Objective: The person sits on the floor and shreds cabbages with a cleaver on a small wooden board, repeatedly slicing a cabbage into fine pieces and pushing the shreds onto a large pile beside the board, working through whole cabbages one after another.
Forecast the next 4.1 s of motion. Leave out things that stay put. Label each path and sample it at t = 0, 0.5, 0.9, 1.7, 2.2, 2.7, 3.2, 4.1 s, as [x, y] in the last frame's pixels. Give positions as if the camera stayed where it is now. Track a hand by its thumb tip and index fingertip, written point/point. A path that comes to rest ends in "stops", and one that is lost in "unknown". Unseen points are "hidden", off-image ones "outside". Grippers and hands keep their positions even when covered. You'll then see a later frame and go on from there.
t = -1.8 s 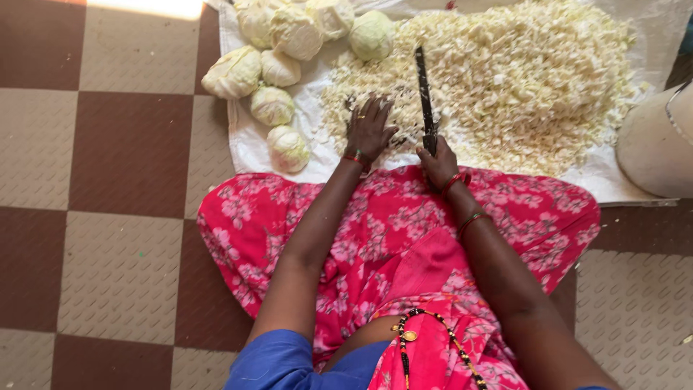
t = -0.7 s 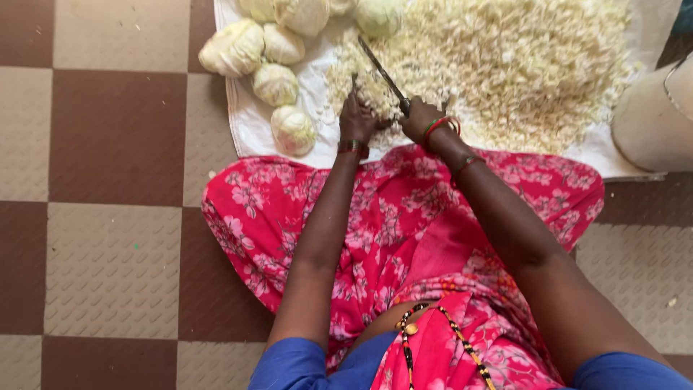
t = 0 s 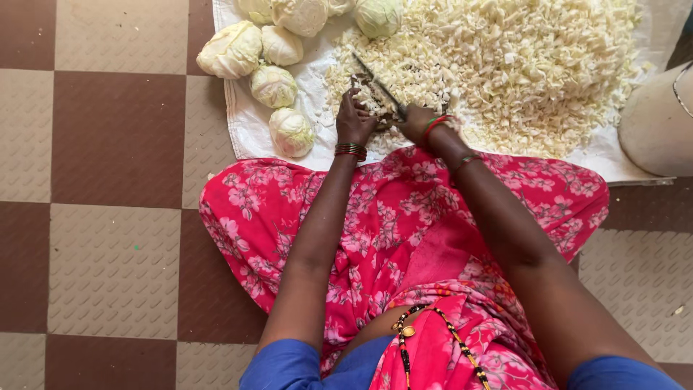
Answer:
long dark cleaver: [380, 87] [393, 96] [394, 109] [486, 68] [477, 75] [409, 74] [413, 88] [400, 81]
left hand: [381, 113]/[360, 81] [379, 115]/[359, 87] [384, 123]/[361, 90] [411, 59]/[417, 55] [401, 103]/[403, 86] [386, 109]/[377, 77] [391, 103]/[379, 73] [370, 103]/[357, 77]
right hand: [395, 134]/[406, 133] [409, 145]/[421, 121] [414, 143]/[420, 128] [449, 124]/[457, 122] [439, 118]/[447, 119] [419, 125]/[434, 114] [424, 117]/[439, 107] [417, 127]/[421, 117]

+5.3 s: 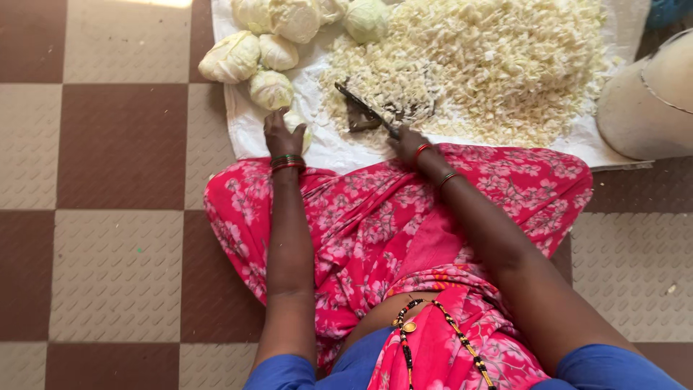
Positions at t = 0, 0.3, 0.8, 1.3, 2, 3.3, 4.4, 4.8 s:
long dark cleaver: [367, 109] [458, 83] [386, 112] [464, 69] [416, 93] [393, 106] [396, 98] [390, 100]
small pale cabbage: [292, 132] [290, 131] [287, 128] [347, 91] [383, 90] [389, 100] stops
left hand: [306, 122]/[285, 102] [304, 130]/[271, 104] [313, 143]/[274, 100] [365, 94]/[332, 77] [380, 113]/[381, 63] [373, 122]/[379, 83] [377, 122]/[372, 83] [378, 114]/[374, 75]
right hand: [391, 136]/[403, 131] [450, 115]/[456, 112] [413, 140]/[414, 144] [450, 120]/[455, 119] [413, 143]/[424, 141] [396, 152]/[411, 141] [400, 148]/[416, 138] [394, 147]/[409, 136]

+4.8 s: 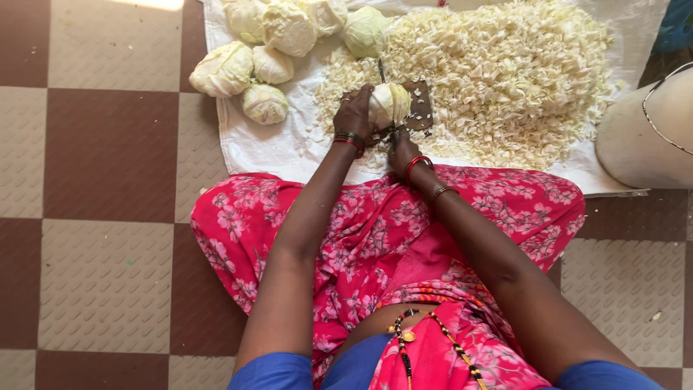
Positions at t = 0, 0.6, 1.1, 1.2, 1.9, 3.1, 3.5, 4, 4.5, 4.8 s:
long dark cleaver: [389, 106] [389, 106] [384, 118] [385, 114] [441, 73] [396, 84] [392, 87] [407, 93] [413, 85] [397, 88]
small pale cabbage: [389, 105] [390, 110] [388, 94] [388, 94] [388, 94] [379, 95] stops
cut cabbage half: hidden hidden [361, 96] [344, 97] [306, 132] stops
left hand: [376, 121]/[373, 82] [378, 126]/[374, 86] [361, 92]/[356, 60] [351, 104]/[335, 63] [430, 77]/[433, 33] [392, 101]/[367, 79] [384, 99]/[368, 84] [379, 100]/[370, 83] [379, 105]/[367, 82] [384, 105]/[364, 82]
right hand: [391, 154]/[406, 144] [394, 155]/[409, 140] [390, 152]/[400, 134] [389, 151]/[401, 136] [408, 117]/[418, 110] [399, 134]/[417, 117] [391, 135]/[401, 129] [412, 131]/[424, 120] [418, 129]/[429, 123] [405, 123]/[422, 114]

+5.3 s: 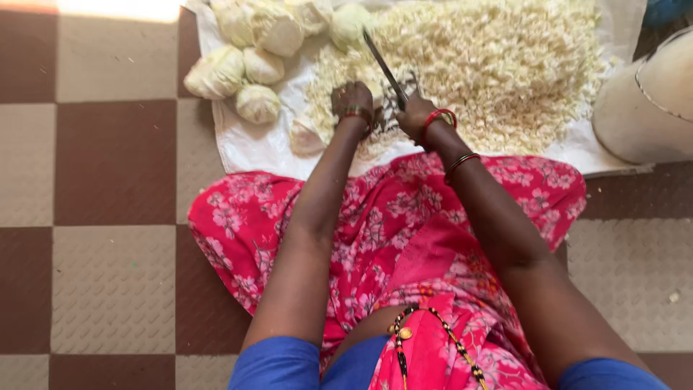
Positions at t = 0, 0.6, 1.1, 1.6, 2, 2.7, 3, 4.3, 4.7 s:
long dark cleaver: [386, 70] [376, 108] [394, 83] [380, 99] [383, 107] [393, 90] [385, 70] [394, 84] [409, 79]
left hand: [377, 107]/[359, 86] [373, 103]/[359, 89] [380, 111]/[359, 87] [377, 105]/[359, 90] [377, 106]/[359, 84] [381, 112]/[357, 82] [379, 119]/[352, 86] [372, 120]/[355, 93] [378, 116]/[355, 89]
right hand: [393, 125]/[403, 122] [393, 137]/[401, 128] [402, 130]/[414, 126] [397, 125]/[413, 109] [402, 133]/[412, 120] [411, 120]/[416, 121] [400, 124]/[408, 122] [413, 132]/[424, 115] [413, 123]/[427, 124]

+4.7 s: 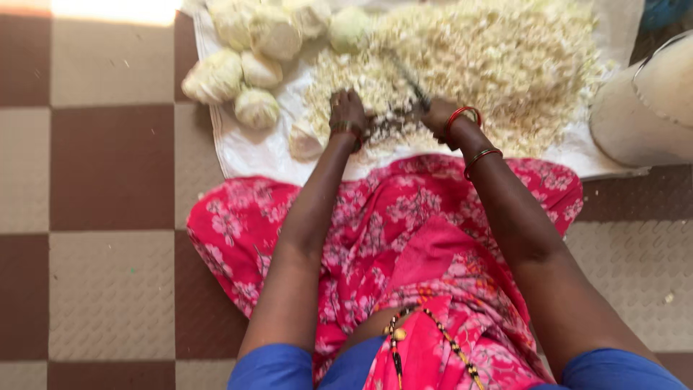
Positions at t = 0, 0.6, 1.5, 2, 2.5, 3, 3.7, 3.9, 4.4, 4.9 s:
long dark cleaver: [407, 79] [363, 93] [380, 103] [376, 96] [367, 127] [368, 101] [372, 111] [374, 90] [371, 85] [392, 104]
left hand: [377, 116]/[353, 89] [372, 122]/[350, 95] [365, 116]/[355, 97] [377, 122]/[350, 94] [358, 122]/[350, 110] [356, 109]/[352, 97] [366, 123]/[350, 92] [369, 128]/[344, 93] [361, 121]/[347, 100] [366, 119]/[365, 104]
right hand: [411, 124]/[425, 125] [389, 132]/[399, 121] [400, 135]/[412, 126] [390, 140]/[397, 130] [386, 154]/[392, 141] [373, 148]/[378, 148] [401, 145]/[407, 131] [389, 141]/[397, 140] [386, 134]/[399, 125] [407, 140]/[416, 109]

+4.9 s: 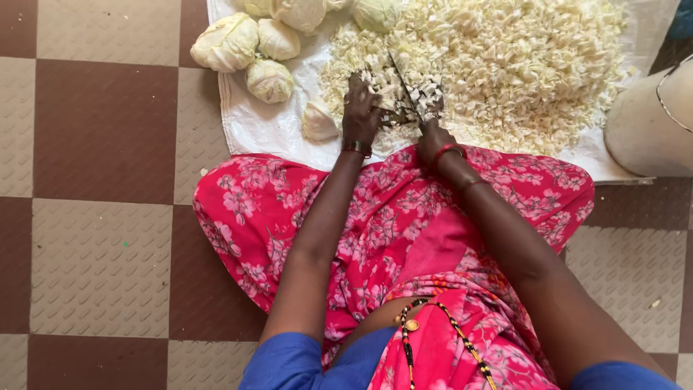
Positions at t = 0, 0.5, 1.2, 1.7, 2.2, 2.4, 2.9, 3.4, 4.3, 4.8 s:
long dark cleaver: [406, 91] [396, 79] [390, 92] [383, 81] [382, 77] [379, 102] [385, 81] [382, 71] [392, 99] [399, 86]
left hand: [380, 104]/[381, 88] [389, 94]/[394, 78] [385, 88]/[381, 78] [377, 91]/[373, 72] [381, 94]/[369, 69] [383, 104]/[369, 73] [379, 98]/[373, 77] [368, 91]/[364, 74] [375, 103]/[360, 80] [388, 114]/[374, 88]
right hand: [418, 130]/[429, 99] [408, 125]/[418, 118] [403, 126]/[415, 111] [393, 121]/[405, 114] [393, 125]/[403, 122] [396, 133]/[408, 121] [401, 125]/[406, 117] [393, 127]/[401, 117] [395, 129]/[406, 113] [405, 125]/[417, 116]

